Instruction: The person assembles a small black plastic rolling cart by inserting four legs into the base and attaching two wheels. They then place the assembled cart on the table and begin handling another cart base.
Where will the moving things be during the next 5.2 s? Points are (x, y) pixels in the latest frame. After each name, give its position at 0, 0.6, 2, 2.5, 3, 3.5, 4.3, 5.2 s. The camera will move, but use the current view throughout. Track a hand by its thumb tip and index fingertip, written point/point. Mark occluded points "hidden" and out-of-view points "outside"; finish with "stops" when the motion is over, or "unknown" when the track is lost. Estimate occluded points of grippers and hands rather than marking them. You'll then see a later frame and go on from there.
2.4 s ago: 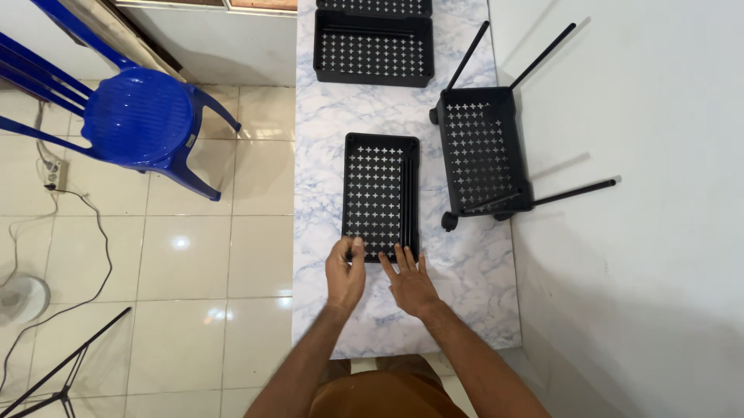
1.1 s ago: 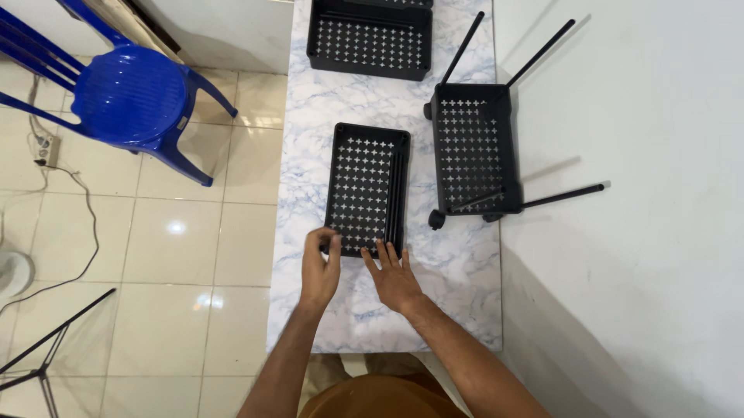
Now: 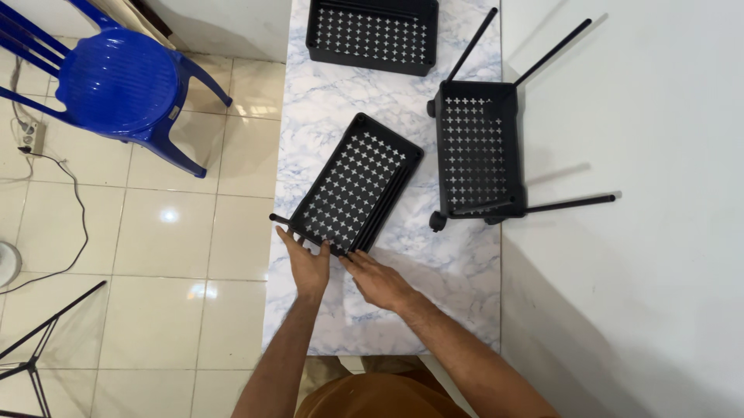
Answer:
black perforated plastic basket: (356, 186) (356, 171) (360, 162) (362, 161) (361, 161) (350, 157) (367, 160) (368, 162)
black plastic rod: (282, 221) (268, 157) (282, 114) stops
black plastic rod: hidden hidden (348, 163) (327, 177) (312, 199) (309, 207) hidden (305, 201)
left hand: (326, 242)/(276, 226) (298, 201)/(273, 171) (293, 210)/(305, 199) (299, 212)/(310, 202) (296, 213)/(310, 200) (277, 192)/(290, 180) (309, 193)/(314, 206) (321, 187)/(314, 204)
right hand: (359, 278)/(344, 257) (383, 208)/(367, 195) (338, 182)/(340, 175) (321, 189)/(321, 176) (311, 204)/(306, 192) (311, 209)/(305, 199) (351, 215)/(349, 204) (359, 212)/(349, 206)

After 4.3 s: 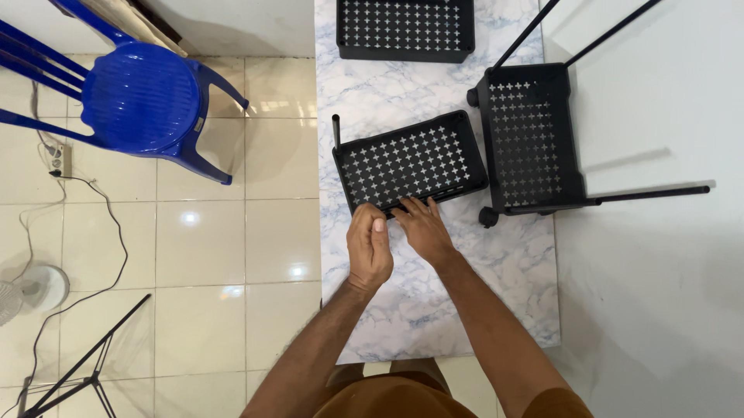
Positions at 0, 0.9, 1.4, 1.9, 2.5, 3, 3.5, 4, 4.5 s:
black perforated plastic basket: (410, 164) (409, 165) (408, 164) (405, 163) (397, 169) (393, 184) (397, 193) (401, 189) (399, 183)
black plastic rod: (336, 131) (336, 131) (336, 131) (336, 131) (335, 97) (379, 88) (412, 91) (428, 86) (440, 84)
black plastic rod: hidden (370, 216) (368, 218) (365, 214) (320, 192) (310, 152) (328, 131) (339, 115) (348, 97)
left hand: (376, 214)/(381, 225) (383, 204)/(377, 222) (383, 200)/(372, 228) (383, 204)/(367, 226) (344, 185)/(299, 166) (367, 218)/(342, 196) (368, 219)/(349, 189) (366, 210)/(351, 180) (360, 196)/(351, 170)
right hand: (399, 222)/(395, 211) (405, 218)/(394, 211) (404, 219)/(393, 212) (391, 220)/(392, 208) (441, 217)/(436, 214) (405, 249)/(404, 248) (388, 243)/(395, 230) (389, 244)/(393, 237) (383, 237)/(385, 222)

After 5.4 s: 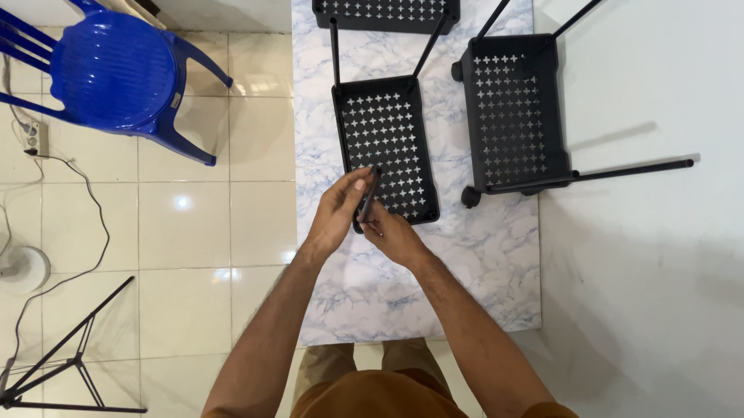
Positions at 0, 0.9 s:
left hand: (360, 182)/(369, 170) (375, 223)/(389, 223)

